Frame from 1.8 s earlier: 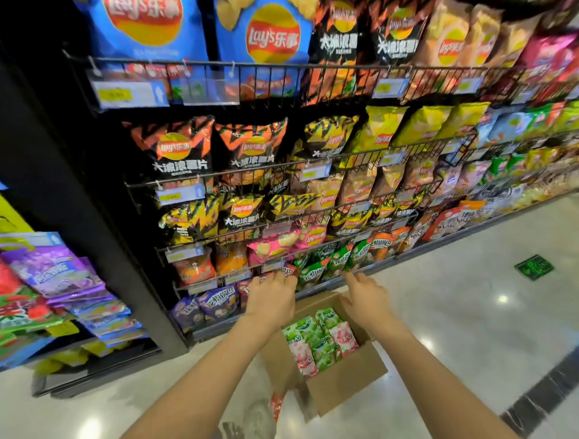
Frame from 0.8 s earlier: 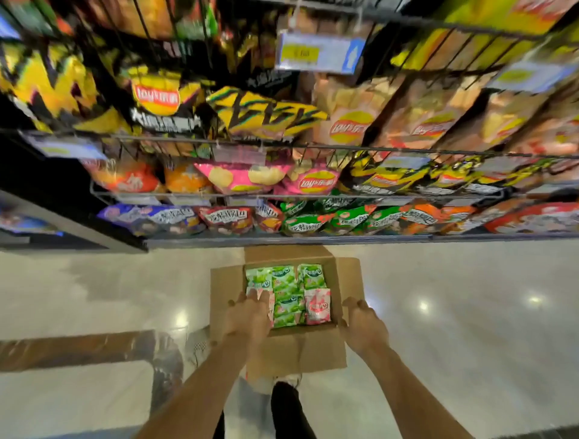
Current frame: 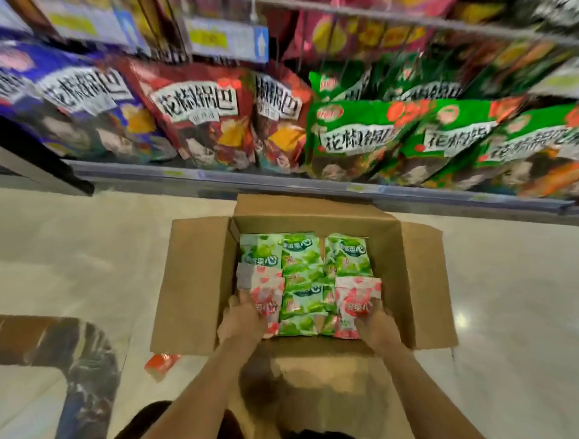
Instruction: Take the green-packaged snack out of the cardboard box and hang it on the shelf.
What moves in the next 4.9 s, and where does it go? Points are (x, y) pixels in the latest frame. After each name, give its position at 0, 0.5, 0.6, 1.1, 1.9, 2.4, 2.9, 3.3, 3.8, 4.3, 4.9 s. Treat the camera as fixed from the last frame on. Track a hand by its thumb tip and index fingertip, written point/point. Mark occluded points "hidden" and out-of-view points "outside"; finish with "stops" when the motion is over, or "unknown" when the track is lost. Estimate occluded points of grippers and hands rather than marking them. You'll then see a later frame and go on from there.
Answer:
pink lychee candy bag: (267, 306) (267, 305) (268, 306) (262, 308) (243, 253) hidden hidden hidden hidden hidden hidden
pink lychee candy bag: (356, 305) (353, 306) (353, 307) (347, 307) (359, 256) hidden hidden hidden hidden hidden hidden
left hand: (261, 313)/(241, 288) (264, 310)/(242, 291) (267, 310)/(243, 291) (268, 312)/(252, 293) (242, 244)/(237, 239) unknown
right hand: (358, 319)/(374, 302) (347, 313)/(373, 300) (345, 311)/(375, 299) (350, 309)/(365, 306) (368, 269)/(361, 243) unknown

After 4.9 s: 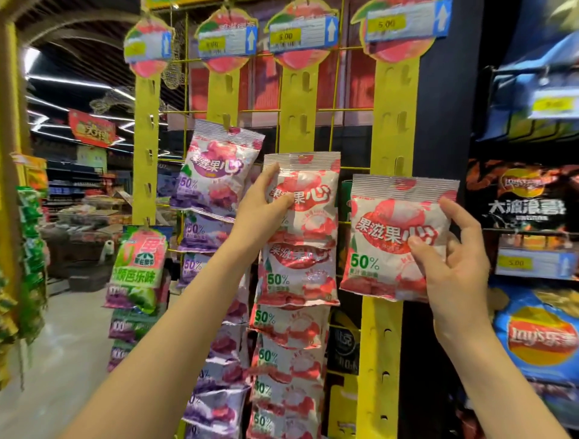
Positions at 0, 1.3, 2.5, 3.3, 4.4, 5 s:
pink lychee candy bag: (303, 199) (295, 233) (295, 233) (295, 233) (295, 233) hidden
pink lychee candy bag: (398, 237) (402, 229) (308, 162) (301, 176) (297, 171) hidden
left hand: (291, 191)/(278, 159) (289, 148)/(275, 130) (281, 110)/(285, 87) (281, 119)/(284, 85) (503, 382)/(501, 357) outside
right hand: (411, 233)/(440, 200) (419, 223)/(449, 188) (320, 150)/(339, 117) (312, 162)/(335, 131) outside outside

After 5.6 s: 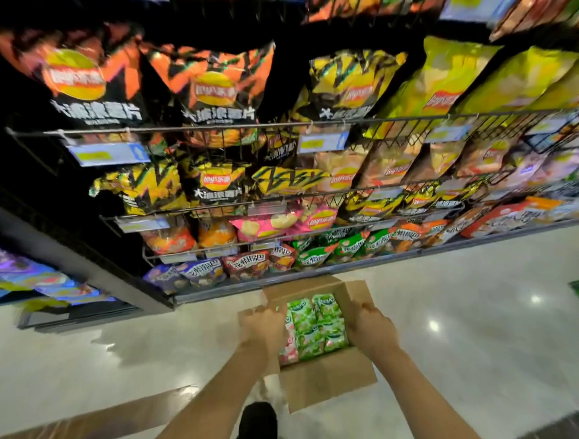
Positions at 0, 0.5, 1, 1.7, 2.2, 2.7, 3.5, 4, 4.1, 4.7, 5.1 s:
pink lychee candy bag: (289, 344) (289, 344) (289, 344) (289, 342) (290, 345) (289, 335) (305, 273) (229, 251) (138, 248) hidden hidden
green apple candy bag: (300, 310) (300, 310) (300, 310) (300, 310) (299, 311) (313, 309) (361, 260) (339, 204) (296, 188) outside outside
left hand: (279, 321)/(280, 298) (298, 325)/(292, 311) (295, 343)/(282, 335) (293, 346)/(275, 343) (293, 345)/(281, 344) (292, 335)/(284, 333) (309, 270)/(305, 262) (222, 241)/(206, 217) (127, 237)/(105, 210) unknown
right hand: (345, 317)/(351, 301) (341, 328)/(340, 322) (317, 331)/(318, 322) (302, 313)/(309, 304) (302, 311)/(308, 311) (317, 313)/(316, 309) (382, 245)/(372, 244) (402, 170)/(375, 154) (356, 151)/(331, 133) unknown

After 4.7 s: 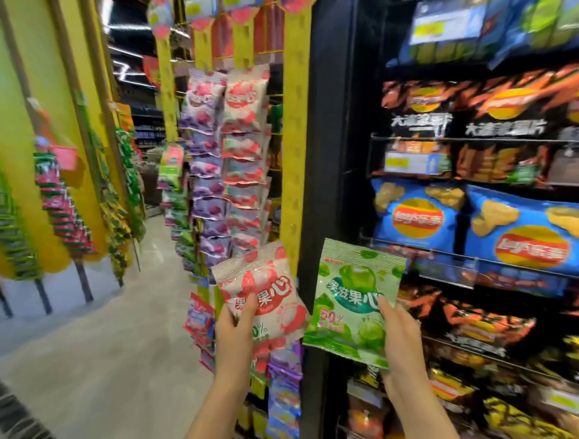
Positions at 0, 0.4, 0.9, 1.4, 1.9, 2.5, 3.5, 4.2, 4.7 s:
pink lychee candy bag: (262, 297) (223, 271) (228, 193) (223, 117) (241, 69) (251, 53) (247, 70) (230, 84) (230, 84)
green apple candy bag: (355, 301) (318, 270) (301, 208) (289, 150) (293, 140) (285, 131) (278, 141) (295, 203) (298, 268)
left hand: (254, 293)/(258, 297) (214, 265)/(215, 269) (222, 185)/(206, 173) (218, 110)/(195, 83) (227, 58)/(215, 38) (238, 43)/(222, 15) (234, 57)/(227, 39) (245, 144)/(251, 136) (280, 232)/(283, 220)
right hand: (375, 293)/(368, 286) (328, 260)/(320, 254) (309, 199)/(313, 190) (299, 141)/(290, 117) (300, 129)/(307, 103) (298, 118)/(294, 94) (291, 130)/(293, 104) (310, 195)/(319, 173) (314, 263)/(321, 242)

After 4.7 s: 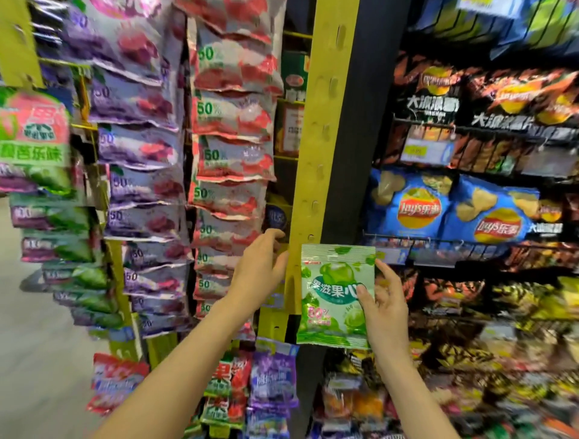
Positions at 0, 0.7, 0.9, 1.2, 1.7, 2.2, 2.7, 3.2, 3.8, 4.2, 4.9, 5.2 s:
green apple candy bag: (337, 295) (305, 338) (304, 343) (303, 349) (292, 334) (296, 320) stops
left hand: (287, 248)/(283, 229) (290, 261)/(293, 264) (289, 260)/(295, 263) (288, 260)/(292, 262) (280, 266)/(276, 259) (273, 350)/(282, 329) (387, 413)/(388, 388) outside outside outside outside outside
right hand: (355, 285)/(368, 258) (322, 325)/(331, 300) (322, 330)/(331, 304) (321, 335)/(330, 310) (311, 323)/(318, 300) (340, 337)/(345, 324) outside/(462, 422) outside outside outside outside outside

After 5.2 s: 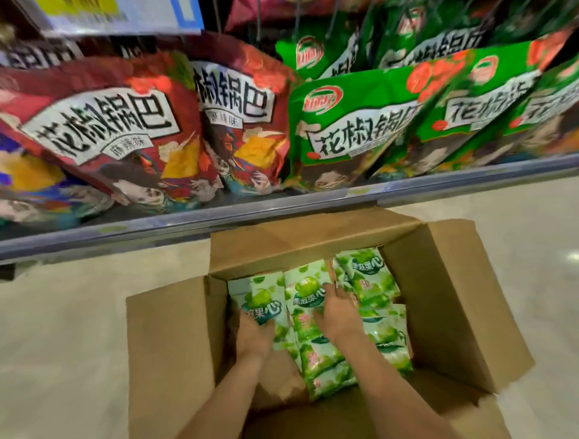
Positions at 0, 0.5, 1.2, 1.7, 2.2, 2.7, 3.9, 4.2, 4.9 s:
green apple candy bag: (267, 305) (266, 311) (266, 321) hidden hidden hidden hidden hidden hidden
green apple candy bag: (308, 294) (313, 301) (347, 314) hidden hidden hidden hidden hidden hidden
right hand: (315, 308)/(324, 285) (315, 306)/(334, 289) (353, 316)/(376, 299) unknown

